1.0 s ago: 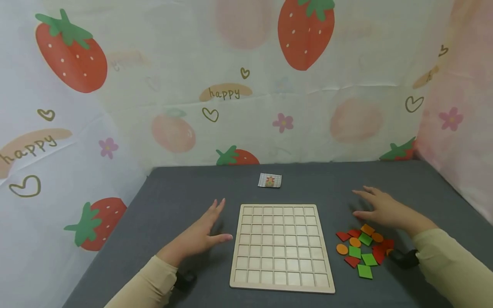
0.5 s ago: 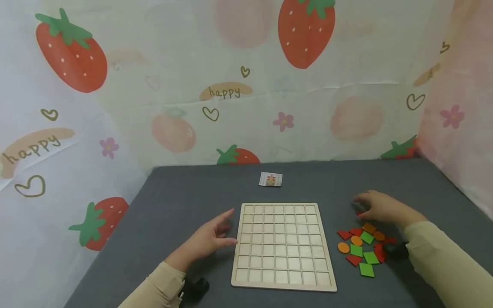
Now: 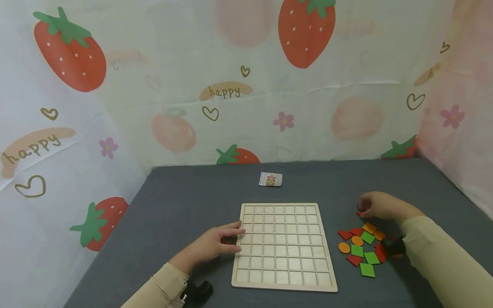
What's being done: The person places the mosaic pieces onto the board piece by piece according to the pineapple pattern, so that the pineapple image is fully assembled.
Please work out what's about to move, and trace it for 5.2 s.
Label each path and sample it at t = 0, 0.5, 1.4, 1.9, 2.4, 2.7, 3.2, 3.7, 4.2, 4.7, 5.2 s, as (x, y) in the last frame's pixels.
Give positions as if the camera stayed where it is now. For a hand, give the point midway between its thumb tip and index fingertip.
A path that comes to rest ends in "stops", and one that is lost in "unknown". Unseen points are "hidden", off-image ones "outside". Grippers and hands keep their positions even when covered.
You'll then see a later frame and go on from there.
wooden grid board: (282, 245) (282, 245) (282, 245) (282, 245) (284, 249) (284, 254) stops
red triangle piece: (360, 214) (361, 215) (335, 209) (296, 207) (297, 209) (297, 205) (284, 210) (281, 215) stops
left hand: (241, 233) (242, 243) (245, 247) (246, 248) (246, 250) (246, 252) stops
right hand: (349, 211) (351, 213) (325, 208) (293, 204) (294, 207) (293, 205) (281, 207) (276, 209) stops

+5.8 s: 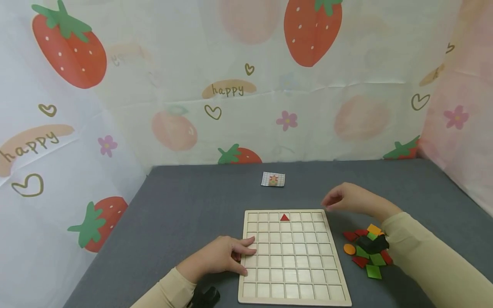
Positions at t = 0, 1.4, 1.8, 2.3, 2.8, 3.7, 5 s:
red quarter-circle piece: (350, 236) (348, 232) (339, 222) (314, 218) (292, 219) (277, 224) (275, 226)
right hand: (316, 204) (340, 228) (331, 223) (310, 216) (286, 215) (273, 218) (274, 219)

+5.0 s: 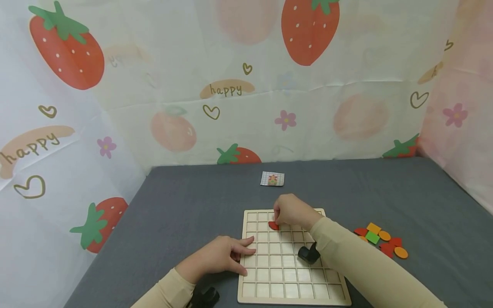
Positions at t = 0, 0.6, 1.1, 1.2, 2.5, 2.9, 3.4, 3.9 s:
orange square piece: (374, 228) (374, 228) (374, 228) (374, 228) (374, 228) (374, 228) (371, 227) (352, 218)
right hand: (273, 218) (269, 218) (267, 220) (267, 219) (341, 210) (360, 220) (361, 224) (340, 212)

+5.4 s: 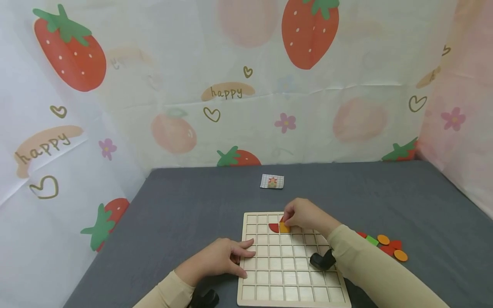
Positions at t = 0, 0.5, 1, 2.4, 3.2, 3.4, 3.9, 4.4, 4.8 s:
red quarter-circle piece: (362, 234) (362, 234) hidden (358, 235) (336, 218) (327, 215) (313, 220) (297, 226) (295, 227)
right hand: (280, 219) (282, 221) (301, 214) (349, 232) (328, 221) (318, 217) (304, 216) (291, 218) (290, 220)

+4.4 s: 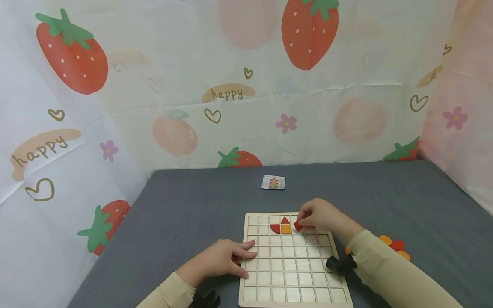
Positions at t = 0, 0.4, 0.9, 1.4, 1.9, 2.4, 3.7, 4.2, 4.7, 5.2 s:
red quarter-circle piece: (359, 264) (359, 264) (359, 264) (359, 264) (359, 264) (359, 264) (359, 264) (359, 264) (360, 264) (354, 252)
right hand: (293, 218) (292, 220) (292, 222) (292, 223) (291, 223) (292, 223) (345, 231) (350, 248) (349, 258) (348, 248)

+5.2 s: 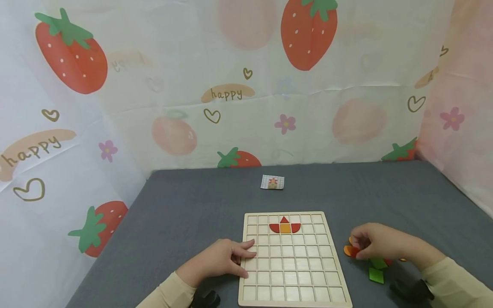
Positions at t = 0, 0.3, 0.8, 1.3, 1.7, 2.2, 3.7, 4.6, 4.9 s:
red quarter-circle piece: (354, 252) (341, 245) (313, 237) (284, 238) (277, 239) stops
right hand: (348, 248) (334, 238) (307, 231) (281, 232) (275, 230) (272, 230) (316, 220) (344, 238) (343, 238)

